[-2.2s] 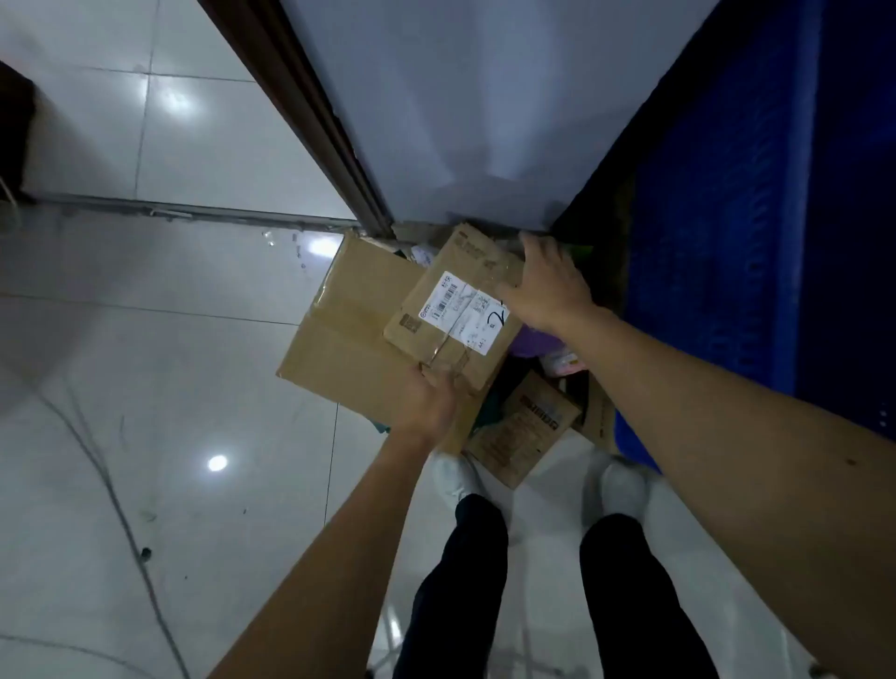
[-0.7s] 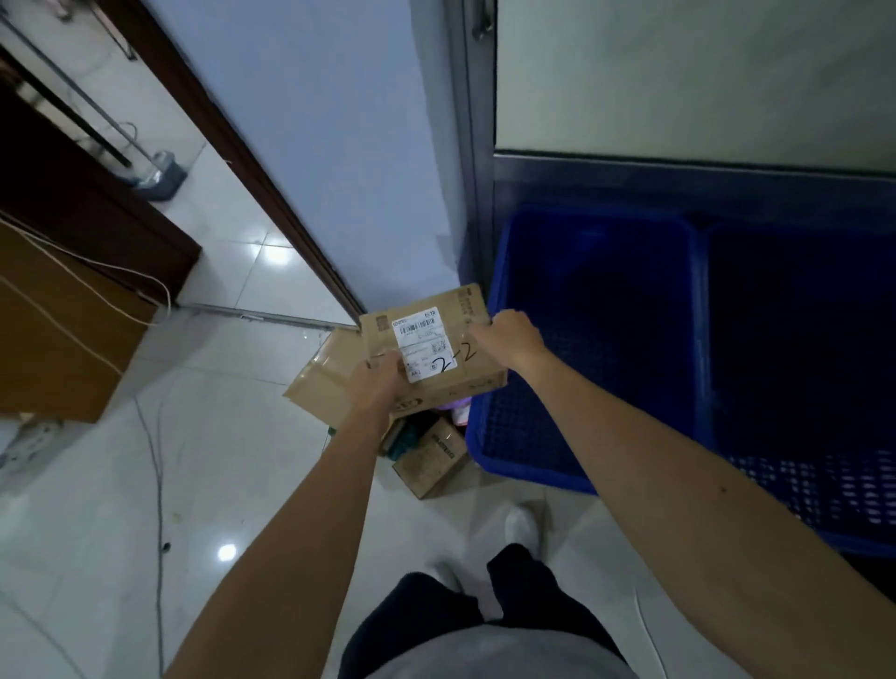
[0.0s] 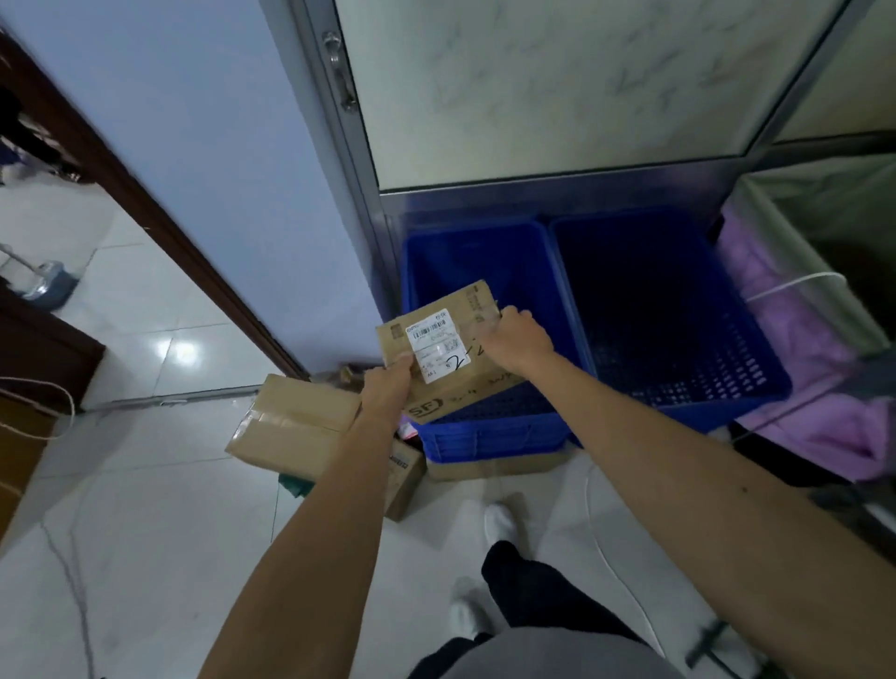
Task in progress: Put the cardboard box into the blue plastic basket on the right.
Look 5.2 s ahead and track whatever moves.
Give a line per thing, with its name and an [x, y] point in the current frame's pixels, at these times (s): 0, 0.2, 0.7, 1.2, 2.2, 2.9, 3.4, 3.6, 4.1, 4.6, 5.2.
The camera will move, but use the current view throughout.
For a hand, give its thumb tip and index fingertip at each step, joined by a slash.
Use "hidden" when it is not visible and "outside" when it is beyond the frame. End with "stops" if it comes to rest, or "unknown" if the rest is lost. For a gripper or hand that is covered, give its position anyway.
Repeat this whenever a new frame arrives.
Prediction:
small flat cardboard box marked 2-2: [449, 350] [502, 345] [627, 305] [679, 313] [623, 402] [634, 382] [626, 390] stops
left hand: [409, 353]/[401, 375] [470, 346]/[452, 365] [604, 293]/[567, 317] [645, 311]/[642, 321] [622, 394]/[599, 408] [636, 375]/[630, 385] [668, 324]/[667, 330] [642, 307]/[639, 315] [540, 362]/[527, 386] [417, 436]/[408, 454] [325, 409]/[309, 416]
right hand: [481, 323]/[503, 317] [539, 318]/[561, 315] [668, 287]/[681, 289] [709, 304]/[722, 312] [646, 392]/[645, 401] [663, 380]/[662, 390] [689, 340]/[696, 352] [667, 313]/[669, 325] [580, 351]/[607, 353] [468, 412]/[492, 414] [389, 387]/[405, 391]

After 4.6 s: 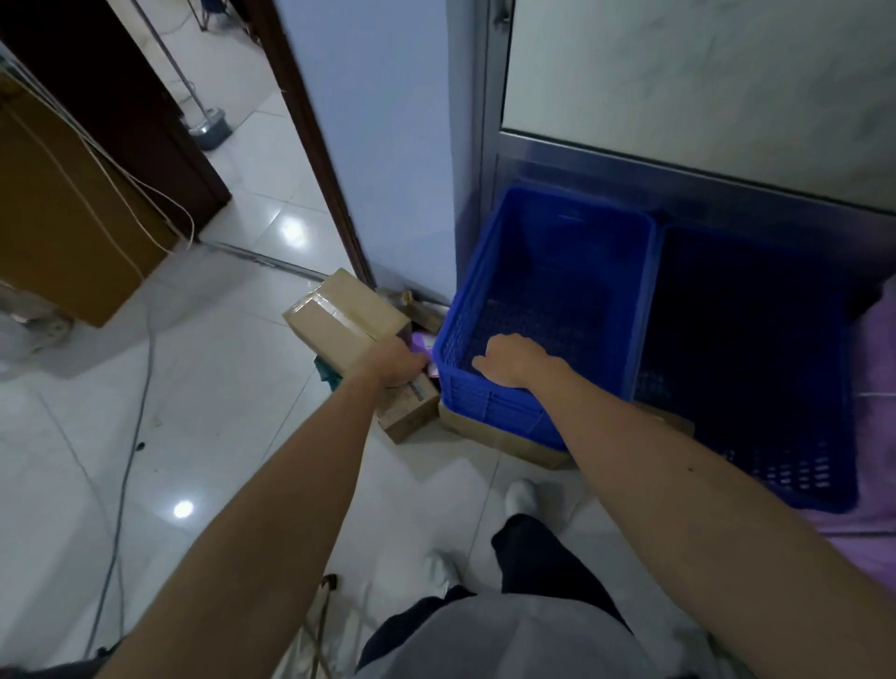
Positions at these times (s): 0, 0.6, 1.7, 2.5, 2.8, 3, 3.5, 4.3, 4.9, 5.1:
large cardboard box labelled T6-538: [346, 322] [346, 322] [346, 316] [336, 309] [340, 277] [342, 247] [389, 187] [592, 248] [745, 310] [734, 306]
left hand: [423, 358]/[409, 371] [362, 305]/[348, 306] [301, 306]/[297, 299] [305, 281]/[300, 282] [293, 255]/[287, 257] [284, 223]/[280, 231] [299, 139]/[305, 155] [529, 155]/[502, 178] [692, 261]/[674, 250] [691, 266]/[656, 268]
right hand: [478, 359]/[498, 370] [424, 311]/[437, 321] [355, 348]/[374, 358] [368, 329]/[375, 330] [377, 270]/[396, 277] [386, 226]/[405, 235] [452, 128]/[464, 150] [742, 203]/[698, 241] outside/[895, 312] [874, 301]/[888, 312]

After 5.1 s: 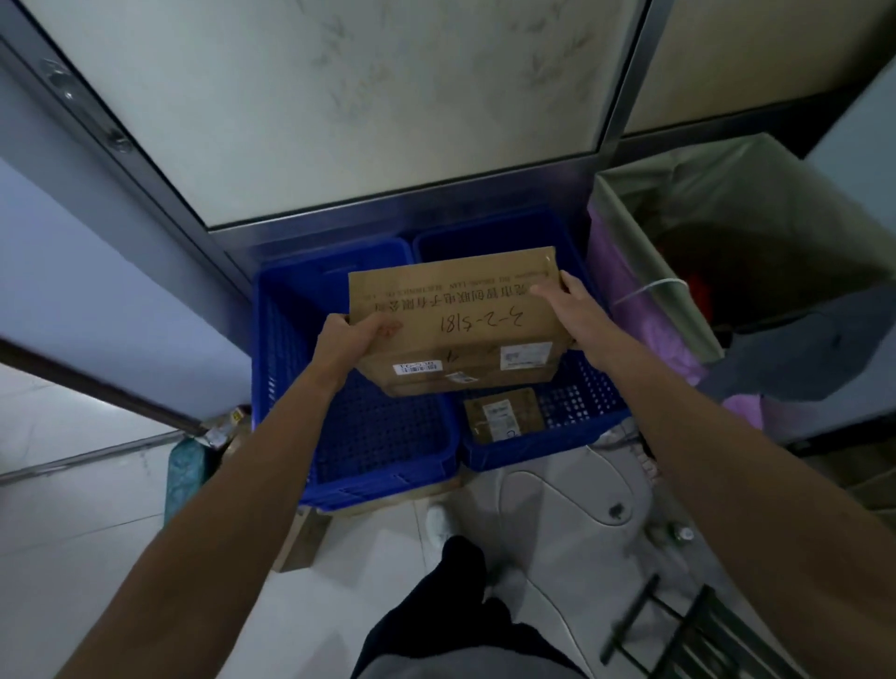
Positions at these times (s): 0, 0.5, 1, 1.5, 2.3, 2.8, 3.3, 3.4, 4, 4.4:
large cardboard box labelled T6-538: [459, 322] [448, 305] [445, 301] [462, 287] [510, 280] [509, 315] [505, 348] [504, 349] [507, 338] [508, 343]
left hand: [396, 317]/[381, 323] [404, 327]/[373, 294] [398, 343]/[372, 328] [411, 295]/[380, 296] [473, 294]/[444, 286] [487, 314]/[461, 309] [492, 358]/[457, 342] [492, 362]/[457, 343] [491, 362]/[472, 336] [511, 331]/[496, 320]
right hand: [533, 283]/[557, 274] [520, 272]/[534, 270] [508, 305]/[532, 287] [524, 299]/[543, 285] [566, 245]/[575, 238] [550, 294]/[556, 288] [536, 331]/[555, 315] [534, 334]/[554, 317] [541, 329]/[548, 321] [543, 313]/[547, 318]

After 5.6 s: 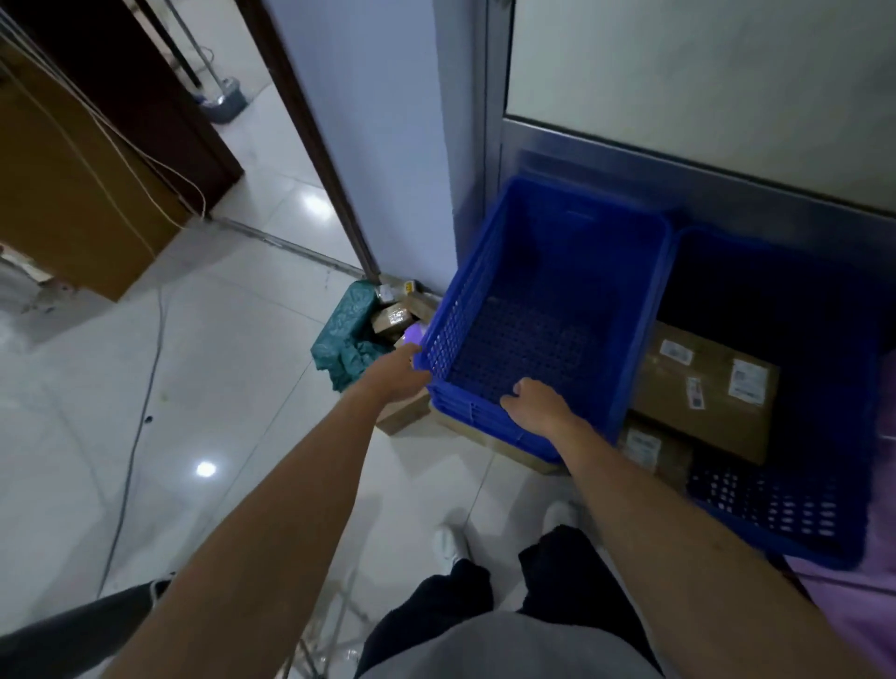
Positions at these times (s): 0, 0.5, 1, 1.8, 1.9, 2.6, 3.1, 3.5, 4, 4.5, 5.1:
printed cardboard box with green logo: [403, 410] [403, 410] [403, 410] [403, 410] [402, 403] [399, 414] [379, 380] [347, 295] [415, 242] [545, 305] [688, 351]
left hand: [435, 373]/[420, 352] [377, 366]/[368, 348] [352, 365]/[349, 355] [363, 407]/[362, 406] [366, 406]/[359, 406] [362, 407]/[365, 407] [332, 353]/[333, 358] [281, 259]/[283, 274] [335, 195]/[343, 209] [491, 254]/[486, 266] [676, 275]/[662, 283]
right hand: [504, 396]/[515, 398] [441, 354]/[449, 363] [379, 338]/[391, 338] [399, 390]/[410, 378] [403, 386]/[418, 373] [400, 382]/[422, 384] [371, 355]/[400, 353] [323, 269]/[362, 262] [397, 193]/[437, 189] [593, 287]/[634, 284] [811, 354]/[846, 370]

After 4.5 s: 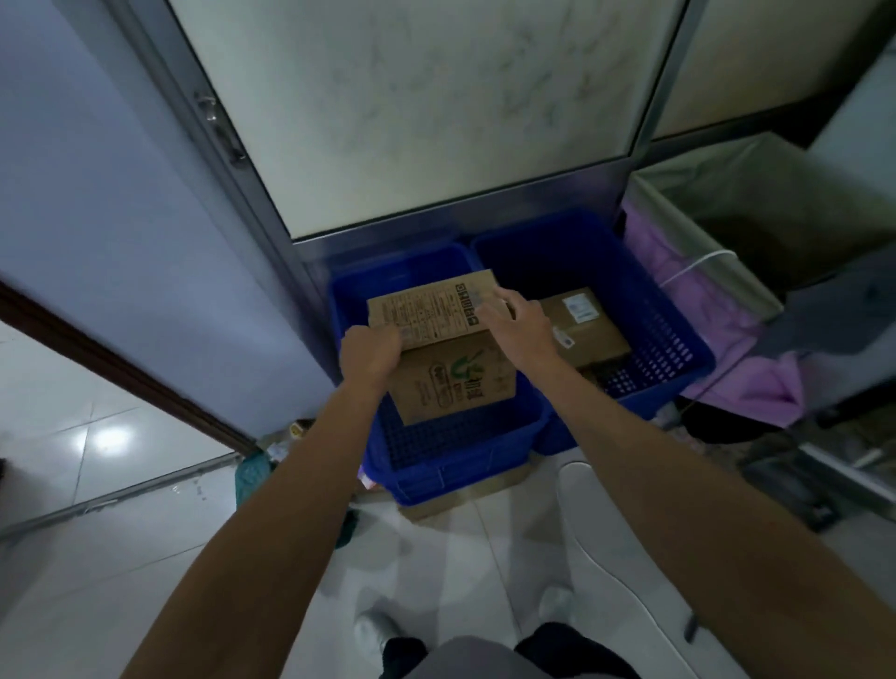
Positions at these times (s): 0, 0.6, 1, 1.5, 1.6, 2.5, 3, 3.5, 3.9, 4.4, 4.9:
printed cardboard box with green logo: [442, 346] [558, 302] [579, 289] [590, 276] [587, 273] [547, 247] [549, 265] [540, 265] [536, 268] [529, 271] [541, 273]
left hand: [388, 335]/[391, 346] [509, 268]/[504, 278] [540, 252]/[535, 266] [570, 261]/[553, 275] [575, 262]/[554, 274] [535, 275]/[503, 281] [544, 289]/[541, 302] [532, 280]/[508, 302] [523, 280]/[510, 288] [519, 284]/[496, 292] [526, 277]/[506, 288]
right hand: [478, 305]/[495, 288] [610, 261]/[627, 259] [634, 242]/[632, 267] [625, 236]/[630, 245] [621, 237]/[628, 243] [552, 230]/[544, 212] [523, 249]/[512, 233] [547, 267]/[553, 246] [562, 271]/[569, 263] [558, 278]/[563, 281] [567, 264]/[571, 271]

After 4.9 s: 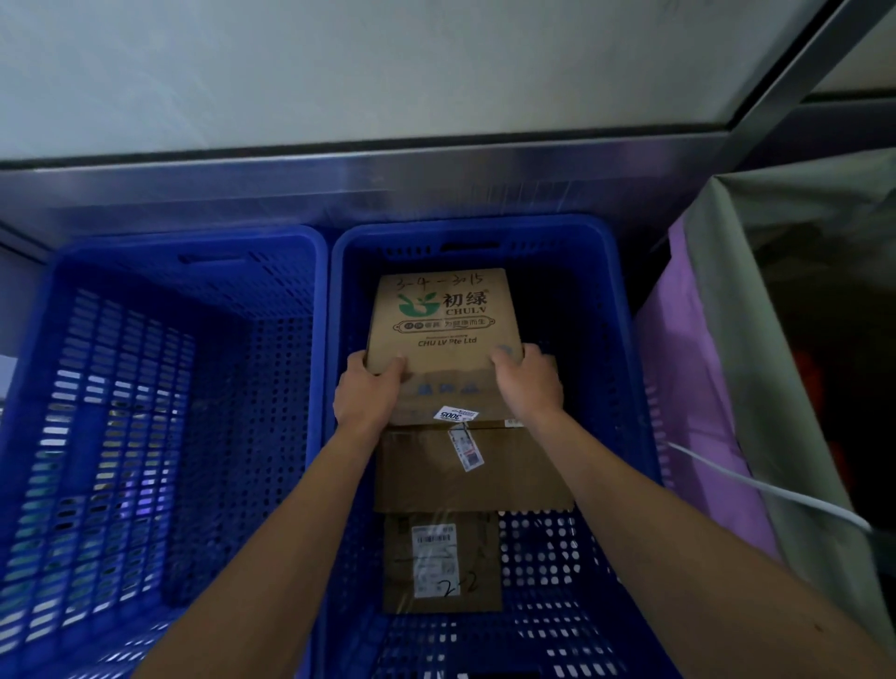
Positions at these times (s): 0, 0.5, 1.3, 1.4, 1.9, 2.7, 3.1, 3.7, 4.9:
printed cardboard box with green logo: [445, 343] [457, 350] [433, 260] [444, 267] [441, 274] [445, 309] [430, 312] stops
left hand: [399, 354]/[371, 352] [416, 408]/[376, 381] [402, 341]/[374, 297] [396, 342]/[376, 304] [397, 350]/[378, 324] [408, 341]/[370, 330] [395, 340]/[359, 331] [417, 363]/[378, 344] outside
right hand: [495, 346]/[512, 349] [522, 393]/[540, 371] [515, 339]/[520, 319] [512, 350]/[515, 328] [505, 317]/[497, 311] [490, 324]/[519, 310] [477, 340]/[495, 320] [437, 371]/[479, 356] outside

